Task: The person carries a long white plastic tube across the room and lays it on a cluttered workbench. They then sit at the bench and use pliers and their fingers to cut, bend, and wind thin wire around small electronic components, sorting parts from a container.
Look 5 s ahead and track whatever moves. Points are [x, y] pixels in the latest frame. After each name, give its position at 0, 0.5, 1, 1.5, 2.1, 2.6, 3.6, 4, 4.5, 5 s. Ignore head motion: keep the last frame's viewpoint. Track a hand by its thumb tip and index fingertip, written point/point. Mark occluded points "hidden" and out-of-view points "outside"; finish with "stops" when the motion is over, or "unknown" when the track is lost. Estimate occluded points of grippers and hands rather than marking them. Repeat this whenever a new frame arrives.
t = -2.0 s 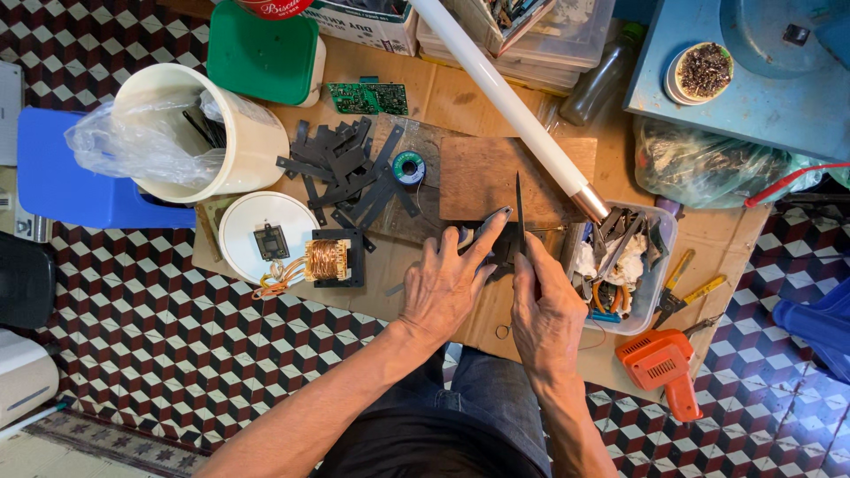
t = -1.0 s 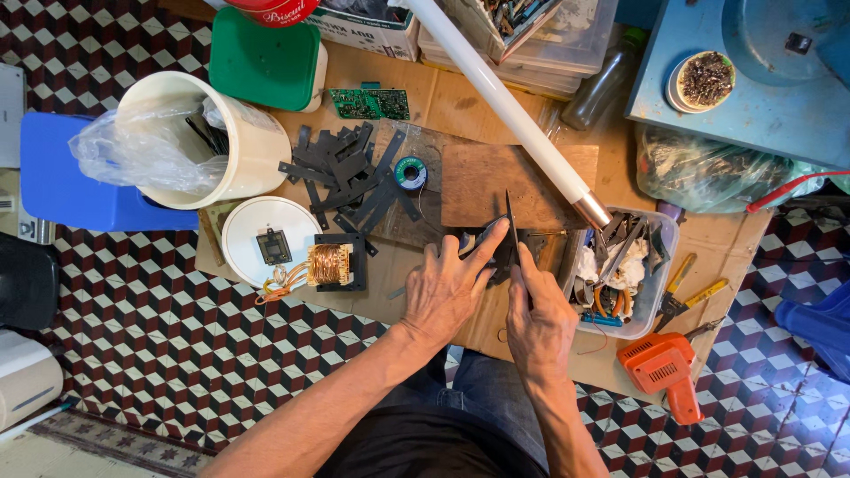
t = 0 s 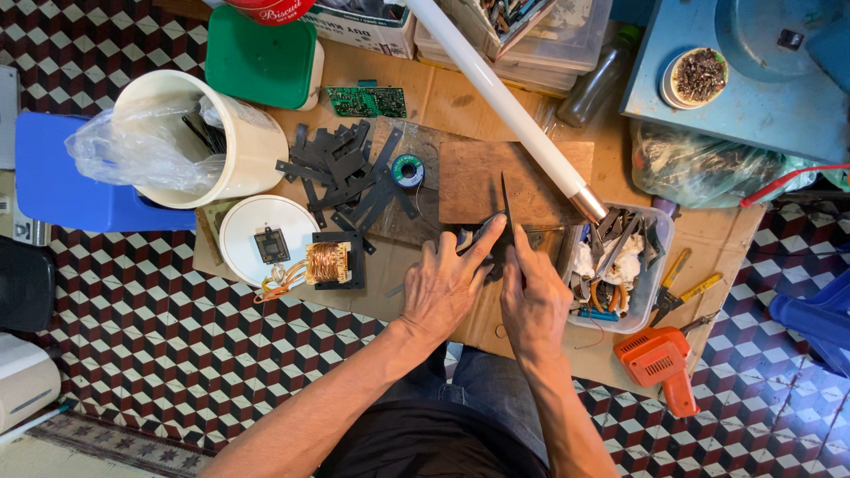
thin metal hand file: [507, 210] [521, 191] [503, 213] [531, 211] hidden hidden hidden hidden hidden hidden
blue-handled pliers: [467, 240] [465, 241] [463, 242] [463, 242] [548, 311] [573, 314] [576, 306] [566, 303] [571, 304] [580, 301]
short piece of thin wire: hidden hidden hidden hidden [589, 286] [616, 286] [611, 276] [613, 275] hidden hidden
left hand: [486, 270]/[500, 221] [484, 272]/[497, 221] [482, 270]/[497, 222] [480, 270]/[496, 221] [548, 347]/[556, 280] [576, 350]/[582, 290] [578, 339]/[566, 281] [571, 336]/[562, 285] [562, 333]/[560, 262] [535, 317]/[569, 259]
right hand: [509, 253]/[516, 223] [518, 244]/[527, 214] [509, 260]/[514, 229] [535, 272]/[544, 244] [622, 306]/[622, 291] [623, 299]/[611, 285] [623, 287]/[601, 273] [625, 286]/[607, 272] [604, 291]/[587, 269] [581, 294]/[564, 273]

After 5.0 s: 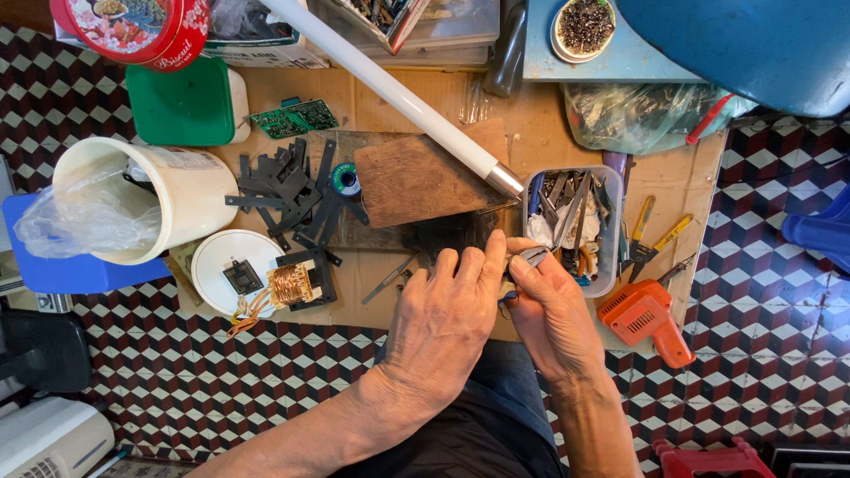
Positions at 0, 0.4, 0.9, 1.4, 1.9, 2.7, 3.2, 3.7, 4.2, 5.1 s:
thin metal hand file: hidden hidden hidden hidden hidden hidden hidden [481, 247] [421, 200] [415, 200]
blue-handled pliers: [515, 268] [506, 270] [482, 278] [459, 277] [474, 279] [451, 273] [404, 247] [392, 248] [369, 227] [376, 223]
left hand: [477, 293]/[494, 228] [470, 293]/[481, 230] [469, 314]/[464, 240] [467, 303]/[456, 256] [458, 319]/[456, 241] [432, 290]/[422, 262] [404, 267]/[386, 220] [399, 265]/[388, 218] [378, 248]/[377, 199] [366, 249]/[382, 195]
right hand: [520, 260]/[505, 242] [513, 263]/[492, 254] [498, 277]/[492, 244] [467, 284]/[472, 249] [495, 273]/[497, 237] [491, 279]/[486, 251] [578, 223]/[587, 221] [494, 284]/[494, 258] [435, 231]/[432, 206] [433, 232]/[427, 209]

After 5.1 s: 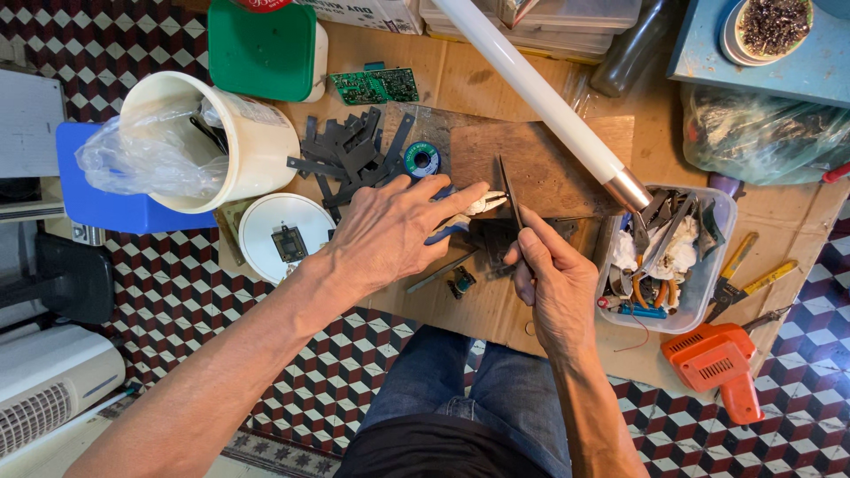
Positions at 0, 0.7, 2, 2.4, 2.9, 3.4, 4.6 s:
thin metal hand file: [510, 197] [533, 189] [518, 170] [542, 186] [564, 218] [581, 221] [614, 277]
blue-handled pliers: [465, 215] [468, 215] [472, 225] [463, 228] [480, 271] [516, 295] [460, 264]
short piece of thin wire: hidden hidden hidden hidden [523, 261] [549, 249] [592, 312]
left hand: [446, 241]/[479, 185] [451, 242]/[478, 184] [470, 255]/[467, 182] [491, 261]/[459, 238] [499, 305]/[493, 304] [531, 316]/[513, 333] [568, 323]/[574, 304]
right hand: [527, 235]/[520, 208] [540, 230]/[542, 203] [513, 193]/[523, 198] [541, 221]/[529, 224] [561, 252]/[545, 252] [566, 255]/[557, 245] [608, 313]/[593, 313]

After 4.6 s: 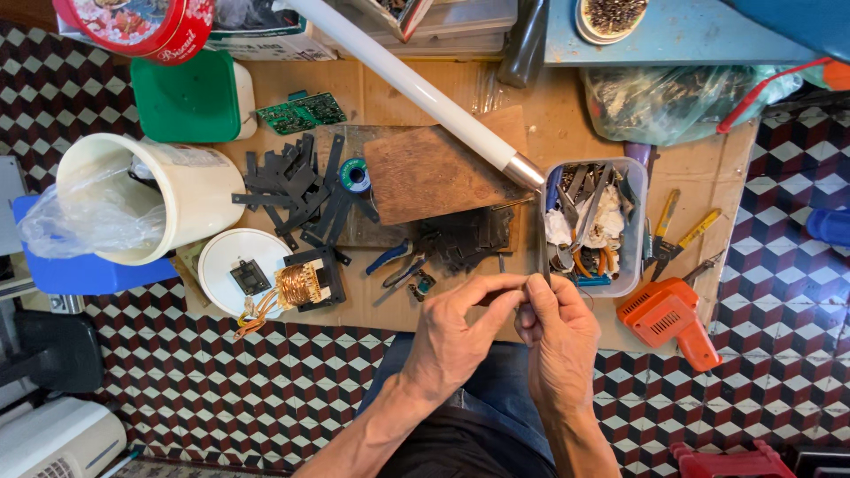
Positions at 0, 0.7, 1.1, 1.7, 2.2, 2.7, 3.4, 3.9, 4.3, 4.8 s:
thin metal hand file: [543, 247] [635, 236] [643, 236] [635, 235] [630, 232] [618, 229] [590, 223] [459, 225] [401, 214] [403, 213]
short piece of thin wire: [526, 283] [590, 258] [575, 252] [566, 251] [561, 250] [550, 248] [537, 248] [389, 231] [387, 219] [388, 218]
left hand: [503, 297]/[506, 278] [570, 265]/[578, 257] [553, 255]/[566, 255] [545, 255]/[564, 260] [536, 253]/[556, 257] [525, 252]/[546, 256] [513, 253]/[527, 253] [375, 235]/[385, 232] [370, 221]/[376, 219] [375, 221]/[377, 221]
right hand: [543, 281]/[531, 284] [623, 269]/[597, 264] [629, 279]/[614, 249] [621, 282]/[604, 249] [618, 281]/[600, 248] [610, 277]/[592, 245] [581, 276]/[573, 241] [473, 269]/[471, 226] [415, 250]/[408, 213] [418, 250]/[413, 214]

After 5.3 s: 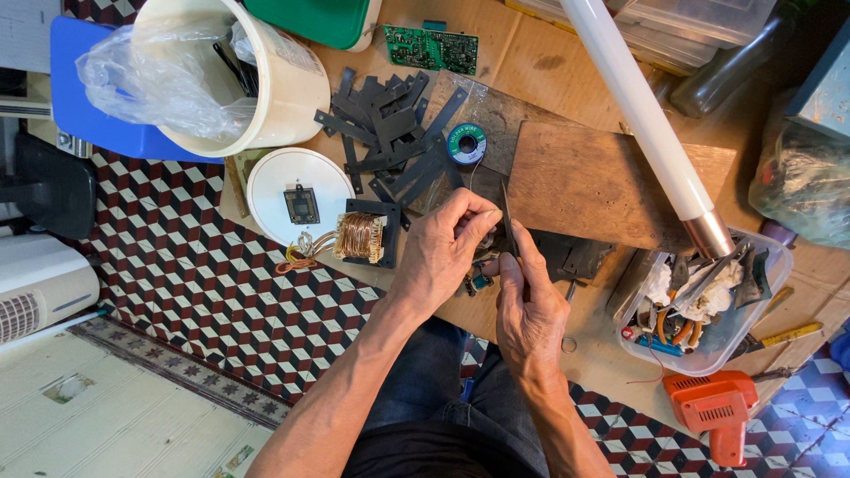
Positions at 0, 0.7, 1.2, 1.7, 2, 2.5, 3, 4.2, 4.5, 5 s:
thin metal hand file: [509, 220] [508, 220] [518, 222] [511, 227] [509, 221] [510, 231] [509, 197] [571, 230] [559, 242] [576, 236]
brown wooden block: [615, 187] [615, 187] [615, 187] [615, 187] [615, 187] [615, 187] [615, 187] [622, 184] [618, 212] [618, 212]
short piece of thin wire: [505, 216] [505, 215] [506, 216] [506, 217] [505, 217] [506, 216] [506, 216] [593, 133] [607, 149] [578, 208]
left hand: [494, 216]/[489, 216] [493, 213]/[497, 216] [492, 216]/[497, 216] [496, 220]/[498, 217] [496, 219]/[498, 218] [499, 217]/[498, 215] [501, 220]/[497, 218] [577, 145]/[569, 136] [580, 168]/[571, 156] [566, 208]/[559, 197]
right hand: [505, 263]/[517, 223] [505, 262]/[517, 223] [517, 267]/[529, 225] [512, 280]/[520, 240] [512, 274]/[521, 235] [510, 270]/[519, 230] [511, 263]/[520, 223] [559, 292]/[587, 243] [542, 301]/[576, 253] [549, 279]/[580, 246]

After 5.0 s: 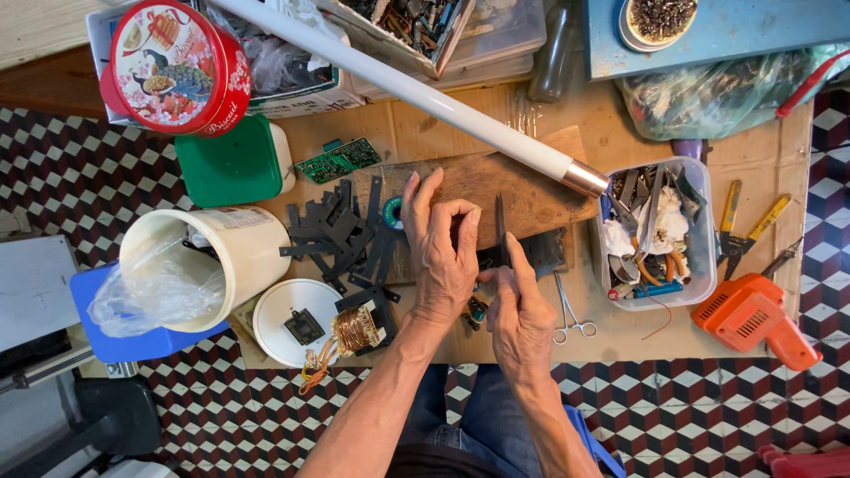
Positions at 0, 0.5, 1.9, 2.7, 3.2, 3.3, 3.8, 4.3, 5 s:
thin metal hand file: [502, 231] [497, 243] [446, 235] [446, 248] [445, 243] [448, 241] [445, 240] [453, 239] [446, 248]
short piece of thin wire: [483, 210] [437, 243] [445, 241] stops
left hand: [474, 215]/[465, 210] [430, 247]/[425, 243] [438, 245]/[436, 242] [437, 247]/[433, 241] [436, 249]/[432, 244] stops
right hand: [502, 277]/[510, 237] [498, 288]/[505, 250] [453, 292]/[456, 253] [450, 290]/[454, 251] [453, 297]/[457, 258] [453, 293]/[458, 254] [451, 293]/[457, 251] [458, 290]/[463, 251] [448, 296]/[456, 256]

